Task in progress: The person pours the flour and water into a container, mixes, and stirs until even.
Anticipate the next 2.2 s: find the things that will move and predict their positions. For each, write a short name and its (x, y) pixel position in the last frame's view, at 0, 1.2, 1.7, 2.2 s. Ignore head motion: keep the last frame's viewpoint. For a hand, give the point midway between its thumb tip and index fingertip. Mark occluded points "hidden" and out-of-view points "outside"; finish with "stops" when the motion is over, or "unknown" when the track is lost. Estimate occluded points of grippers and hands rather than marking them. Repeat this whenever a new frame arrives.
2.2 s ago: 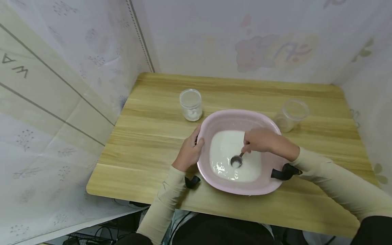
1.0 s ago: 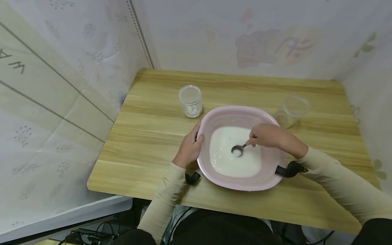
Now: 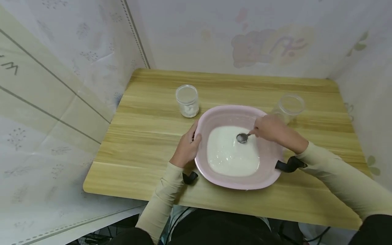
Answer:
small metal spoon: hidden (219, 131) (255, 131) hidden

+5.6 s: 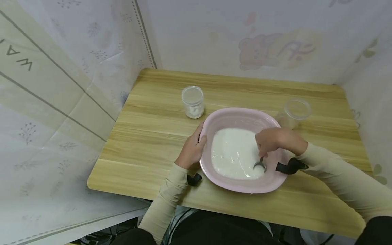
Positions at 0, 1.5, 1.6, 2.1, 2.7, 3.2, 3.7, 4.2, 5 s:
small metal spoon: (260, 164) (251, 168) (237, 167) (245, 129) (251, 169) (239, 137) (260, 160) (224, 144) (222, 147)
right hand: (256, 156) (251, 158) (240, 159) (250, 130) (252, 161) (245, 136) (259, 156) (233, 145) unknown

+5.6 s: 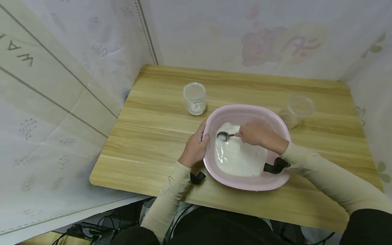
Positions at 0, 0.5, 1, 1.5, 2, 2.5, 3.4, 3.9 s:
small metal spoon: (226, 136) (240, 150) (256, 166) (225, 144) (255, 130) (248, 166) (260, 131) (250, 167)

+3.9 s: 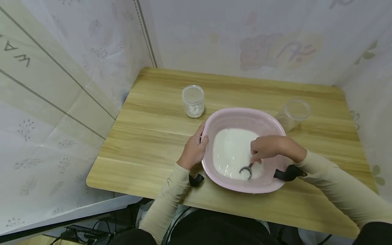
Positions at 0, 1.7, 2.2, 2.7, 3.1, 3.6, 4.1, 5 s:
small metal spoon: (247, 169) (229, 161) (241, 165) (255, 170) (223, 145) (236, 157) (250, 170) (245, 131)
right hand: (252, 163) (235, 155) unknown

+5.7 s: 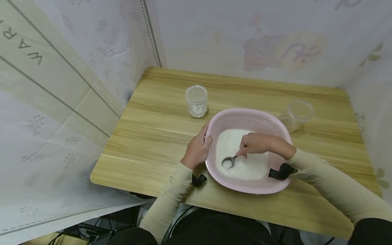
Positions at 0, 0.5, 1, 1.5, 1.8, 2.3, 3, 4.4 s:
small metal spoon: (231, 160) (245, 130) (258, 169) (227, 142) (242, 132) (249, 140) (246, 138) (235, 132)
right hand: (239, 157) (251, 134) (257, 164) (235, 145) (248, 138) (254, 142) (251, 134) (244, 133)

